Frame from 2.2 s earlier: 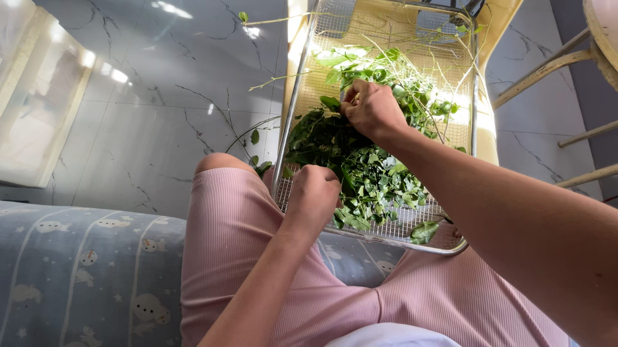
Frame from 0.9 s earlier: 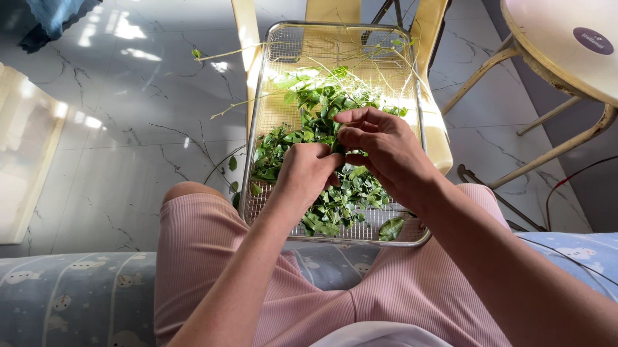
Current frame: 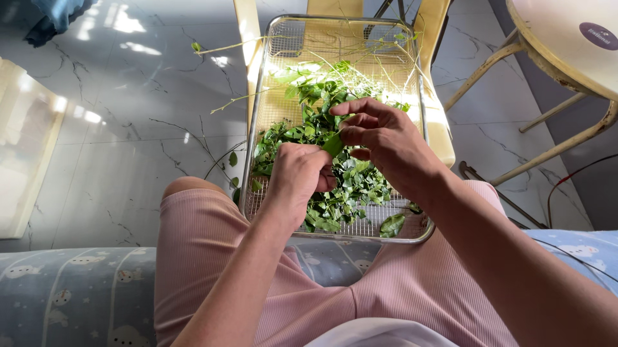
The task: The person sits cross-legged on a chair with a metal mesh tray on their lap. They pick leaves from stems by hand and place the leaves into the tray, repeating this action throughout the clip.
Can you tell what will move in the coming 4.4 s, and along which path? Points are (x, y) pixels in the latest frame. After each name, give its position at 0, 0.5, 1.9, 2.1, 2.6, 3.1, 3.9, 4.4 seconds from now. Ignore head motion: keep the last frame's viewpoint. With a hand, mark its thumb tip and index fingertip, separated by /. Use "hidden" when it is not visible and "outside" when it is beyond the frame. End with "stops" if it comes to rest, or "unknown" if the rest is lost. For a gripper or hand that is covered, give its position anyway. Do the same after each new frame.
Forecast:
sprig with broad glossy leaves: hidden hidden hidden hidden hidden hidden (310, 109) (318, 136)
long pale green leaf: hidden hidden hidden hidden hidden hidden (323, 128) (348, 166)
left hand: (325, 161)/(332, 173) (312, 152)/(319, 166) (323, 157)/(328, 173) (333, 150)/(331, 166) (321, 148)/(322, 160) (320, 175)/(306, 187) (295, 147)/(291, 167) (301, 130)/(299, 148)
right hand: (343, 133)/(337, 118) (351, 128)/(348, 117) (377, 117)/(369, 99) (351, 127)/(354, 105) (368, 125)/(363, 100) (379, 156)/(371, 144) (341, 115)/(330, 115) (361, 145)/(351, 144)

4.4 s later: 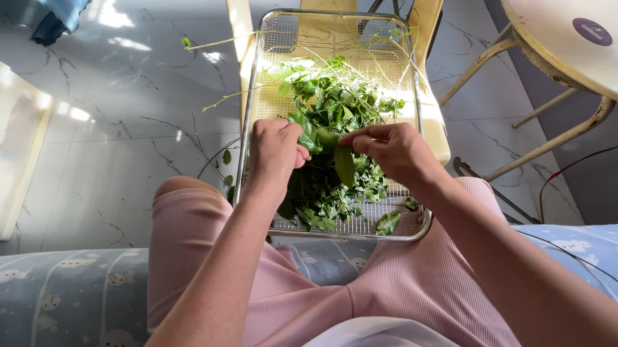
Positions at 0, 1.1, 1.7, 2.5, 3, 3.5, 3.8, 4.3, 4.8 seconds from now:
sprig with broad glossy leaves: (314, 135) (324, 148) (331, 145) (330, 149) stops
long pale green leaf: (345, 165) (351, 177) stops
left hand: (298, 129)/(295, 147) (310, 156)/(311, 166) (324, 151)/(322, 168) (320, 153)/(323, 169) (315, 155)/(314, 168) (327, 151)/(326, 172) (316, 159)/(318, 169) (315, 151)/(321, 164) (318, 157)/(320, 171)
right hand: (357, 144)/(347, 143) (371, 123)/(364, 110) (346, 133)/(342, 115) (341, 130)/(332, 118) (353, 153)/(342, 137) (349, 124)/(344, 105) (354, 144)/(342, 132) (357, 123)/(358, 112) (371, 129)/(362, 107)

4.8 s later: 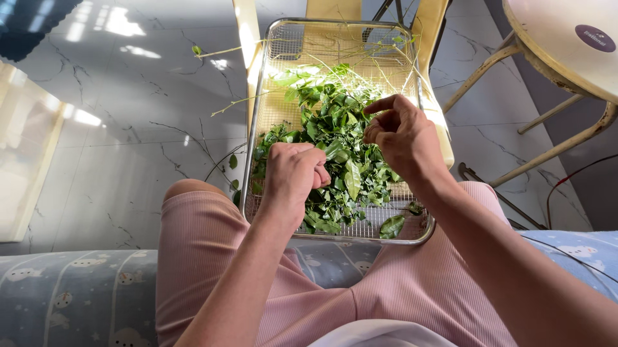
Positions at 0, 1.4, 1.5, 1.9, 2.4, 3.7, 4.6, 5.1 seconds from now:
long pale green leaf: (352, 179) (352, 179) (352, 179) (352, 179) (352, 179) hidden (343, 146) (331, 139)
left hand: (319, 157)/(321, 171) (323, 141)/(326, 163) (320, 144)/(324, 162) (332, 146)/(340, 156) (326, 145)/(327, 156) (311, 174)/(309, 195) (330, 138)/(334, 155) (320, 123)/(325, 131)
right hand: (372, 129)/(363, 108) (366, 124)/(353, 104) (366, 113)/(358, 99) (343, 130)/(340, 115) (345, 129)/(338, 111) (358, 173)/(366, 161) (355, 145)/(353, 147) (338, 151)/(337, 145)

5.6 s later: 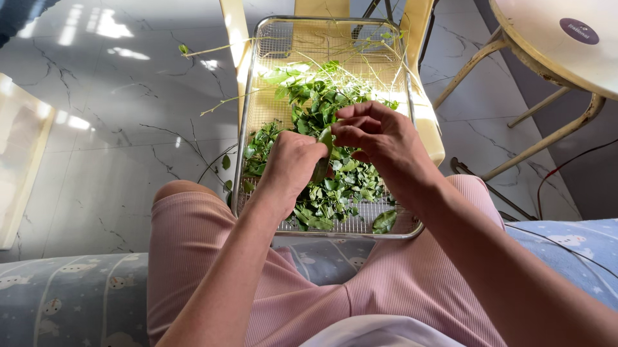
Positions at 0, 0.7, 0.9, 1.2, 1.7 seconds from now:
left hand: (322, 154)/(309, 168) (316, 165)/(313, 171) (321, 166)/(319, 174) (323, 164)/(329, 169) (320, 158)/(319, 170)
right hand: (340, 131)/(341, 120) (364, 132)/(350, 118) (342, 135)/(332, 115) (338, 140)/(328, 119) (340, 135)/(332, 112)

